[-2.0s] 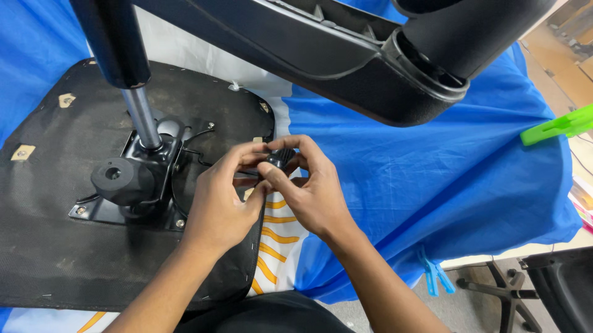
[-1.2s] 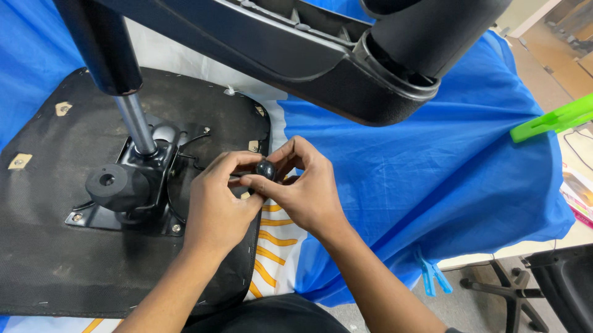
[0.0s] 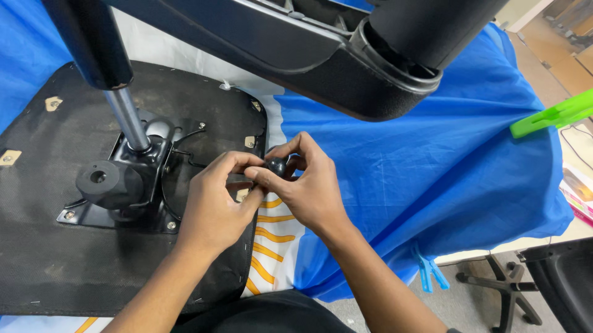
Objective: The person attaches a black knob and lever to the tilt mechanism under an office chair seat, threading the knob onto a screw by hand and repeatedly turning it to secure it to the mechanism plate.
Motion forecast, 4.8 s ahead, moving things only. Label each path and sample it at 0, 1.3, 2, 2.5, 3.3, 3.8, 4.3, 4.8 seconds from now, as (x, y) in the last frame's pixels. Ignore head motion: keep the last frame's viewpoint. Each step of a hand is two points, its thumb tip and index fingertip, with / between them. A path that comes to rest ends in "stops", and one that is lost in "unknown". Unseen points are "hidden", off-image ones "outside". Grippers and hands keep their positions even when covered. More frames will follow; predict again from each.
black-handled screwdriver: (273, 168) (257, 167) (254, 162) (260, 163) (262, 171) (252, 175) (252, 178) (244, 179)
left hand: (265, 186)/(259, 165) (256, 189)/(248, 154) (251, 181)/(245, 135) (257, 182)/(247, 135) (255, 190)/(249, 163) (251, 194)/(243, 155) (251, 194)/(238, 152) (249, 197)/(239, 159)
right hand: (250, 170)/(274, 157) (240, 177)/(257, 159) (254, 177)/(254, 150) (254, 175)/(260, 139) (241, 183)/(268, 165) (235, 190)/(259, 166) (234, 189)/(256, 168) (238, 193)/(252, 168)

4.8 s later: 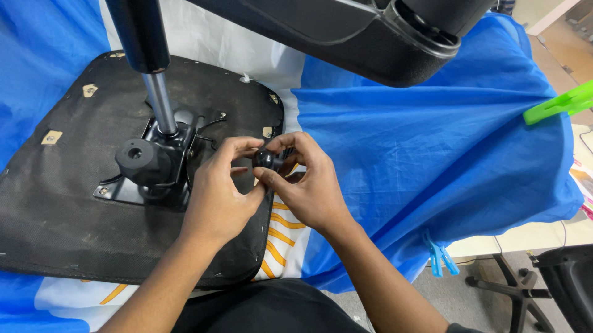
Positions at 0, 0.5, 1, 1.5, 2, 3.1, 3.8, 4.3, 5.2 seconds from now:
black-handled screwdriver: (263, 161) (263, 159) (255, 163) (268, 165) (281, 171) (266, 152) (246, 211) (225, 201) (185, 169)
left hand: (267, 179)/(259, 142) (263, 176)/(254, 150) (257, 180)/(256, 145) (261, 182)/(261, 136) (272, 194)/(277, 157) (270, 162)/(268, 126) (260, 220)/(245, 191) (201, 208)/(210, 179) (163, 180)/(175, 149)
right hand: (257, 174)/(270, 151) (258, 169)/(263, 148) (255, 175)/(270, 164) (262, 179)/(272, 144) (258, 179)/(294, 172) (286, 159)/(281, 144) (253, 230)/(256, 186) (234, 218)/(221, 166) (192, 183)/(181, 142)

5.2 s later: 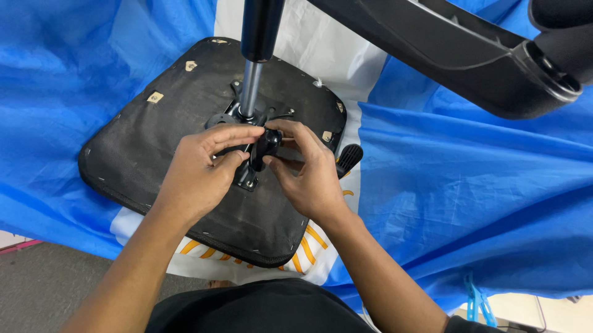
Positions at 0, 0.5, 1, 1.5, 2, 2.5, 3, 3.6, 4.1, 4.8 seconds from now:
black-handled screwdriver: (265, 149) (264, 144) (264, 143) (270, 149) (264, 150) (258, 139) (256, 143) (261, 141) (261, 141) (254, 140)
left hand: (246, 154)/(261, 130) (272, 150)/(259, 133) (274, 148)/(271, 131) (281, 155)/(283, 136) (275, 153)/(272, 135) (270, 145)/(267, 126) (270, 146)/(271, 126) (270, 145)/(270, 128) (267, 142)/(269, 130) (270, 142)/(265, 123)
right hand: (266, 163)/(269, 126) (261, 153)/(270, 135) (260, 154)/(271, 126) (261, 160)/(271, 128) (281, 158)/(276, 128) (261, 165)/(270, 133) (257, 158)/(264, 132) (255, 157)/(258, 131) (260, 162)/(258, 133) (252, 160)/(260, 135)

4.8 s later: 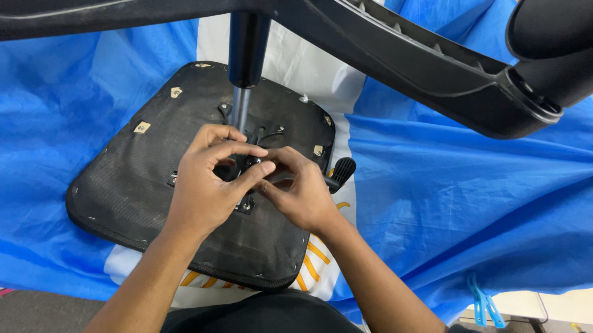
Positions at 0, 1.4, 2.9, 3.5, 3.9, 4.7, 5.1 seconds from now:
black-handled screwdriver: (253, 164) (252, 162) (266, 172) (262, 163) (263, 159) (257, 164) (264, 168)
left hand: (270, 166)/(264, 147) (259, 165)/(263, 149) (278, 181)/(277, 155) (274, 173)/(272, 145) (263, 159)/(273, 139) (273, 166)/(271, 147) (282, 172)/(278, 153)
right hand: (252, 184)/(257, 157) (258, 181)/(256, 157) (260, 185)/(269, 161) (251, 179)/(274, 173) (256, 168)/(274, 144) (256, 176)/(266, 154) (255, 180)/(265, 156)

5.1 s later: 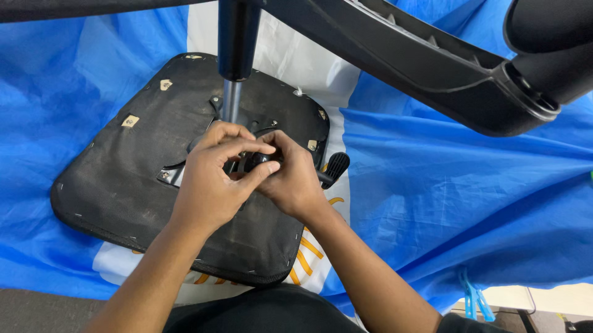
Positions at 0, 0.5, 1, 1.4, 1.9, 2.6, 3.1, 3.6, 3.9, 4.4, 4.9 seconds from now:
black-handled screwdriver: (256, 162) (252, 158) (250, 161) (250, 153) (257, 158) (253, 163) (252, 164) (248, 156) (252, 150) stops
left hand: (274, 166)/(270, 147) (266, 162)/(257, 144) (268, 168)/(268, 146) (259, 158)/(265, 136) (261, 156)/(270, 140) (268, 166)/(268, 151) (270, 168)/(270, 150) (266, 160)/(265, 139) (260, 152)/(264, 129) (257, 152)/(266, 132) (255, 151)/(256, 121)
right hand: (247, 174)/(257, 150) (243, 179)/(251, 146) (248, 177)/(255, 158) (247, 172)/(254, 149) (245, 171)/(251, 148) (251, 182)/(262, 162) (248, 181)/(258, 160) (248, 175)/(255, 149) stops

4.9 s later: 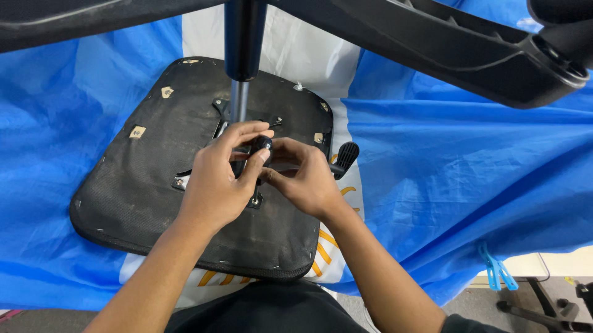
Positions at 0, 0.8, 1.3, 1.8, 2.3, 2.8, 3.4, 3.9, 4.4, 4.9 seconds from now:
black-handled screwdriver: (261, 149) (268, 156) (268, 160) (269, 158) (275, 155) (203, 130) (180, 135) (178, 133) (173, 132) (162, 129)
left hand: (270, 151)/(267, 122) (285, 165)/(279, 144) (285, 165)/(283, 148) (282, 163)/(285, 140) (257, 154)/(266, 143) (172, 136)/(182, 118) (161, 142)/(167, 116) (159, 145)/(164, 115) (160, 138)/(158, 117) (169, 137)/(157, 97)
right hand: (262, 173)/(262, 150) (260, 177)/(273, 155) (264, 180)/(272, 157) (260, 177)/(269, 152) (255, 170)/(277, 154) (193, 145)/(204, 98) (174, 146)/(178, 104) (171, 146)/(168, 99) (160, 122)/(155, 93) (159, 118)/(148, 94)

